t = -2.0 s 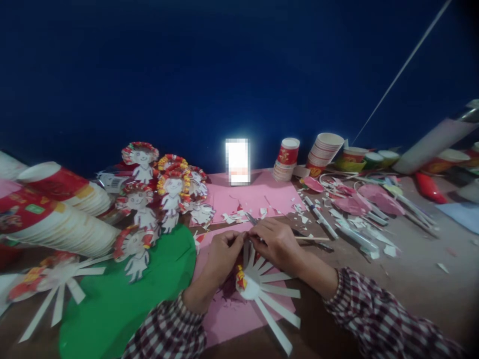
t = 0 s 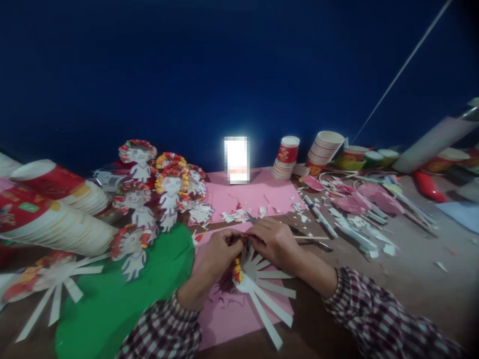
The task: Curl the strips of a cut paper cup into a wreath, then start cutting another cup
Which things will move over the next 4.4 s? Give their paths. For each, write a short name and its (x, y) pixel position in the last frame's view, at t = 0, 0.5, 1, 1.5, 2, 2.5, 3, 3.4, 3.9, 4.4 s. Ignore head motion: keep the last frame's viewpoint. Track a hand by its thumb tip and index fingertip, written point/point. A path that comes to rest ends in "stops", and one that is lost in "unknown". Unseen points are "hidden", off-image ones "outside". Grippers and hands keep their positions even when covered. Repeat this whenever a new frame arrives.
cut paper cup with fanned strips: (248, 277) (246, 276) (249, 276) (250, 273) (249, 272) (248, 269) stops
left hand: (245, 242)/(249, 239) (245, 234)/(247, 242) (245, 233)/(247, 239) (247, 237)/(249, 233) (247, 236)/(246, 231) (247, 239)/(250, 228) (248, 240)/(248, 241) (244, 230)/(245, 244) (245, 233)/(246, 240) (247, 235)/(247, 234)

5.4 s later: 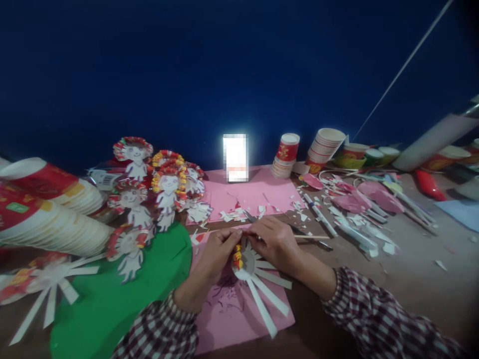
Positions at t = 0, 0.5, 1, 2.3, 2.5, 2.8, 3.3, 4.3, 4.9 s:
left hand: (245, 231)/(243, 244) (245, 230)/(241, 244) (245, 232)/(243, 241) (246, 235)/(242, 230) (246, 233)/(244, 227) (244, 230)/(248, 229) (243, 230)/(245, 240) stops

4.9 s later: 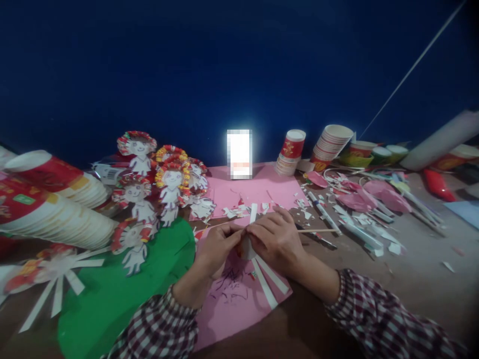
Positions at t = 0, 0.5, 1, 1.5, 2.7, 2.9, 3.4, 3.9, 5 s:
left hand: (249, 230)/(250, 235) (249, 233)/(249, 228) (245, 225)/(245, 217) (247, 229)/(248, 233) (246, 233)/(249, 229) (246, 233)/(249, 228) (247, 233)/(250, 227) (245, 233)/(249, 230) (244, 234)/(248, 231)

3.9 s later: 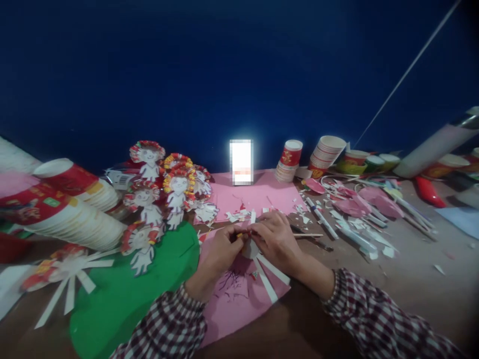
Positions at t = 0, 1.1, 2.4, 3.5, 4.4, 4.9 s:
cut paper cup with fanned strips: (251, 249) (251, 248) (249, 240) (232, 223) (234, 224) (250, 238)
thin wooden stick: (301, 235) (299, 231) (303, 216) (254, 176) (263, 184) (299, 216)
left hand: (246, 237)/(250, 233) (245, 238)/(249, 235) (243, 230)/(241, 227) (220, 217)/(217, 217) (223, 218)/(221, 217) (245, 229)/(242, 226)
right hand: (253, 234)/(249, 230) (251, 235)/(251, 235) (258, 228)/(259, 227) (243, 257)/(250, 224) (282, 204)/(278, 197) (258, 226)/(254, 223)

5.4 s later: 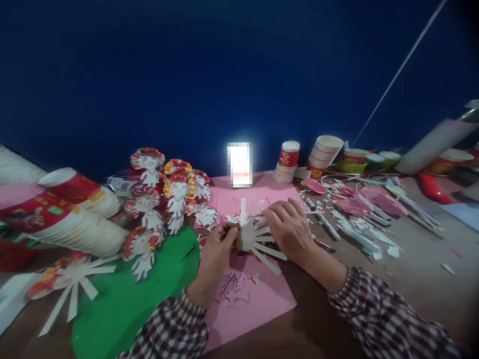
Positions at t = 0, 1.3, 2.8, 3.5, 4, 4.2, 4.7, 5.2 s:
cut paper cup with fanned strips: (246, 236) (242, 236) (252, 272) (256, 272) (256, 275) (255, 275) (253, 277) (250, 281)
thin wooden stick: (308, 213) (297, 224) (301, 225) (301, 224) (300, 226) (301, 232) stops
right hand: (267, 219)/(262, 214) (253, 244)/(255, 247) (258, 232)/(250, 227) (257, 232)/(250, 228) (256, 233)/(249, 231) (256, 234)/(249, 233) stops

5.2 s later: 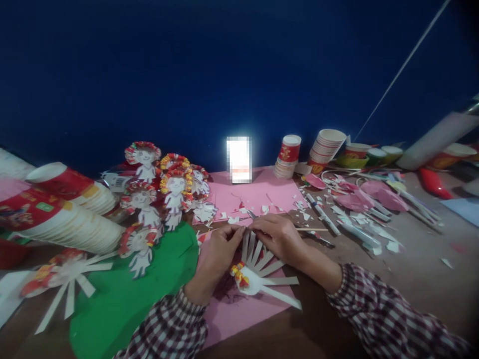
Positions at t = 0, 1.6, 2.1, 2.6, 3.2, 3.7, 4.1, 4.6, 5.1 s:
left hand: (247, 228)/(248, 232) (248, 235)/(250, 234) (249, 234)/(249, 234) (249, 233)/(250, 238) (247, 235)/(248, 239) (248, 231)/(246, 242) (247, 230)/(247, 239) stops

